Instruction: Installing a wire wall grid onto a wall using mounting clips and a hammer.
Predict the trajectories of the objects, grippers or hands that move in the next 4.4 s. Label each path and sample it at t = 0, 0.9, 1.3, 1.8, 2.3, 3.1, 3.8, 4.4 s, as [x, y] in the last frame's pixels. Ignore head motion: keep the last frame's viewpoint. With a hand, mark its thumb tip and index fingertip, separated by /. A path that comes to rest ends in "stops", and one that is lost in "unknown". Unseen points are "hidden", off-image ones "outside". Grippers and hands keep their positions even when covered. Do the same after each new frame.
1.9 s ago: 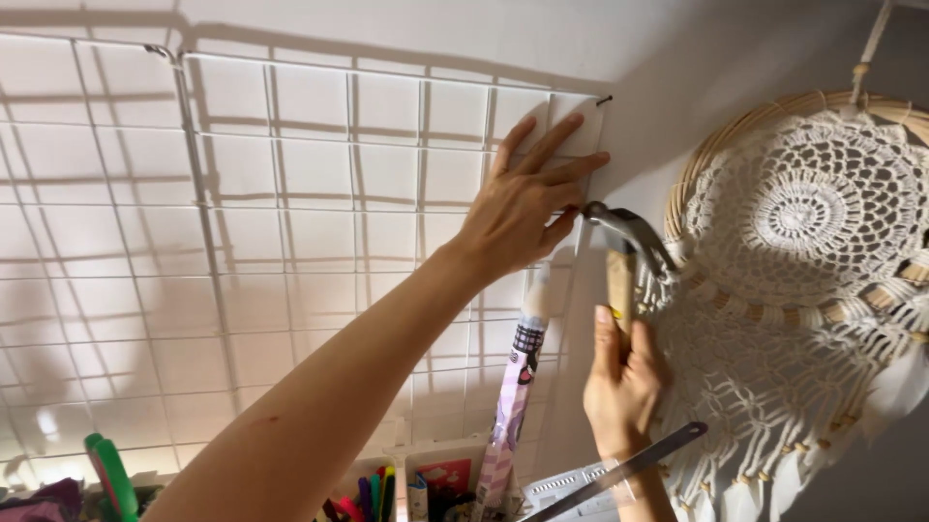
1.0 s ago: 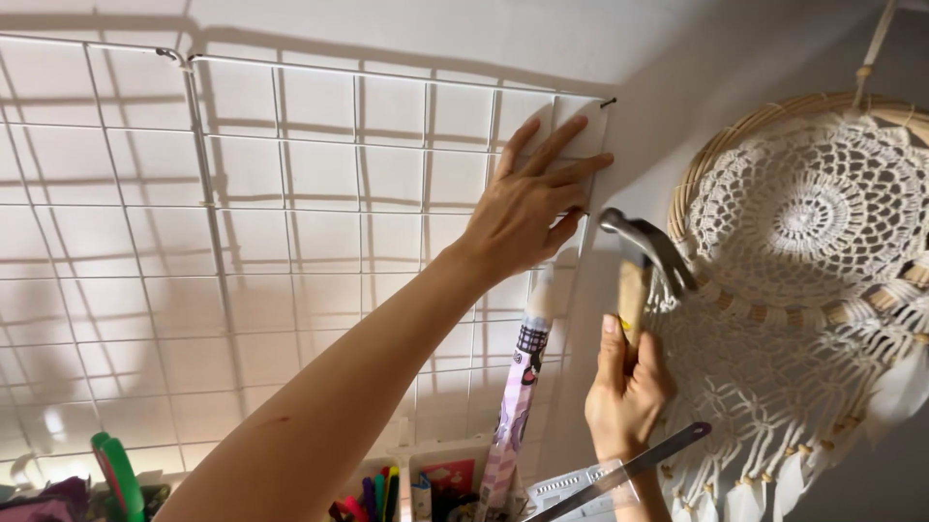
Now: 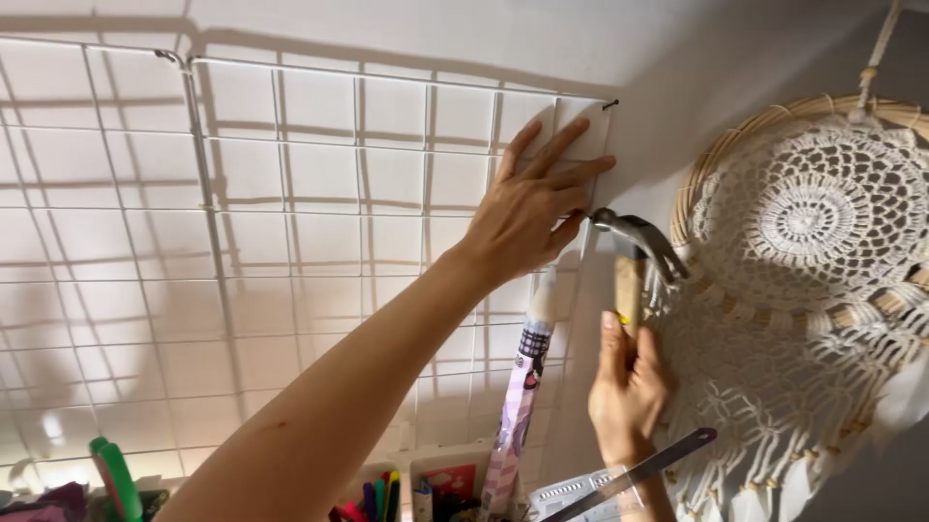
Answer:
claw hammer with wooden handle: [629, 280] [653, 284] [650, 283] [642, 279] [619, 275] [630, 279] stops
left hand: [581, 219]/[578, 225] [580, 218]/[582, 221] [580, 220]/[581, 224] [585, 219]/[582, 220] [581, 217]/[581, 221] [579, 219]/[577, 227] [584, 217]/[599, 183] [575, 217]/[617, 154]

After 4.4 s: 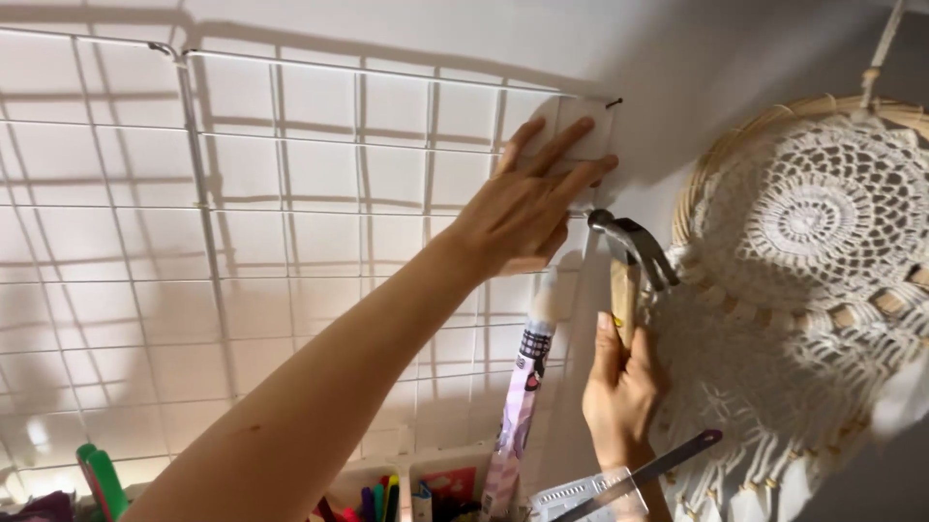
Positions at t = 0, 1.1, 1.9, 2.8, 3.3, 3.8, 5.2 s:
claw hammer with wooden handle: [624, 281] [632, 277] [655, 288] [657, 287] [623, 275] [645, 285] [623, 282]
left hand: [572, 222]/[614, 160] [554, 230]/[608, 158] stops

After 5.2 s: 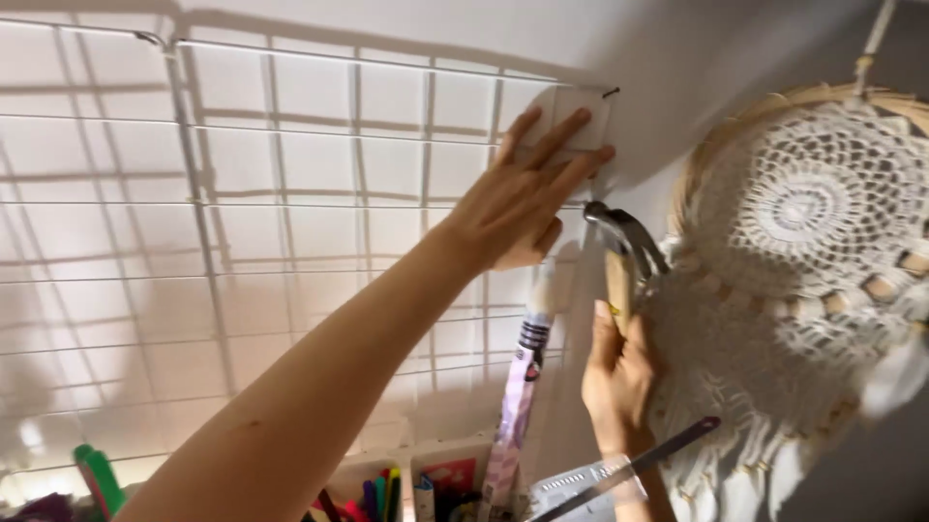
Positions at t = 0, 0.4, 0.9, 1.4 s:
claw hammer with wooden handle: [618, 273] [679, 287] [881, 345] hidden
left hand: [553, 225]/[610, 151] [556, 228]/[613, 156] [567, 233]/[612, 191] [252, 421]/[245, 416]
right hand: [616, 317]/[616, 334] [648, 327]/[650, 355] [838, 402]/[823, 424] [854, 483]/[812, 471]

